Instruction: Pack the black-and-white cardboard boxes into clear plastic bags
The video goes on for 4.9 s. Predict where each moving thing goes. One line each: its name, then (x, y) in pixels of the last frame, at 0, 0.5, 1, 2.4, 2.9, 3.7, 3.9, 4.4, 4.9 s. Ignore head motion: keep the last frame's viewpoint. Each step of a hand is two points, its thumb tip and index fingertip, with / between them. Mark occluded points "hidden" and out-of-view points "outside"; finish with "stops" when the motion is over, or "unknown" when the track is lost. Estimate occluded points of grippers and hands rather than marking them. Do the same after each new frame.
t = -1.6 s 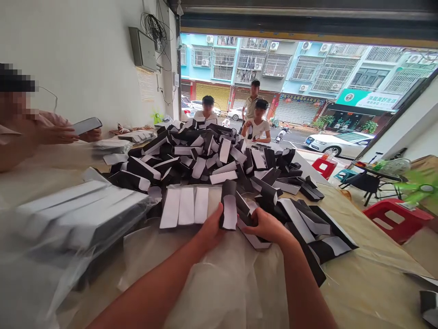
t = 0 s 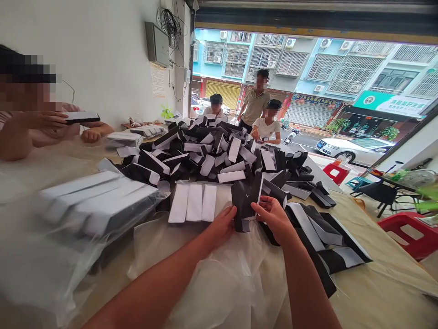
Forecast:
black-and-white cardboard box: (239, 207) (239, 207) (240, 207) (243, 211) (242, 209) (240, 214) (241, 217) (242, 218) (242, 221)
black-and-white cardboard box: (252, 198) (250, 199) (247, 201) (253, 211) (252, 212) (251, 218) (251, 219) stops
right hand: (252, 202)/(259, 199) (246, 209)/(254, 205) (244, 213)/(251, 207) (253, 199)/(258, 190) (255, 198)/(262, 188) (252, 200)/(256, 189) (250, 200)/(254, 189) stops

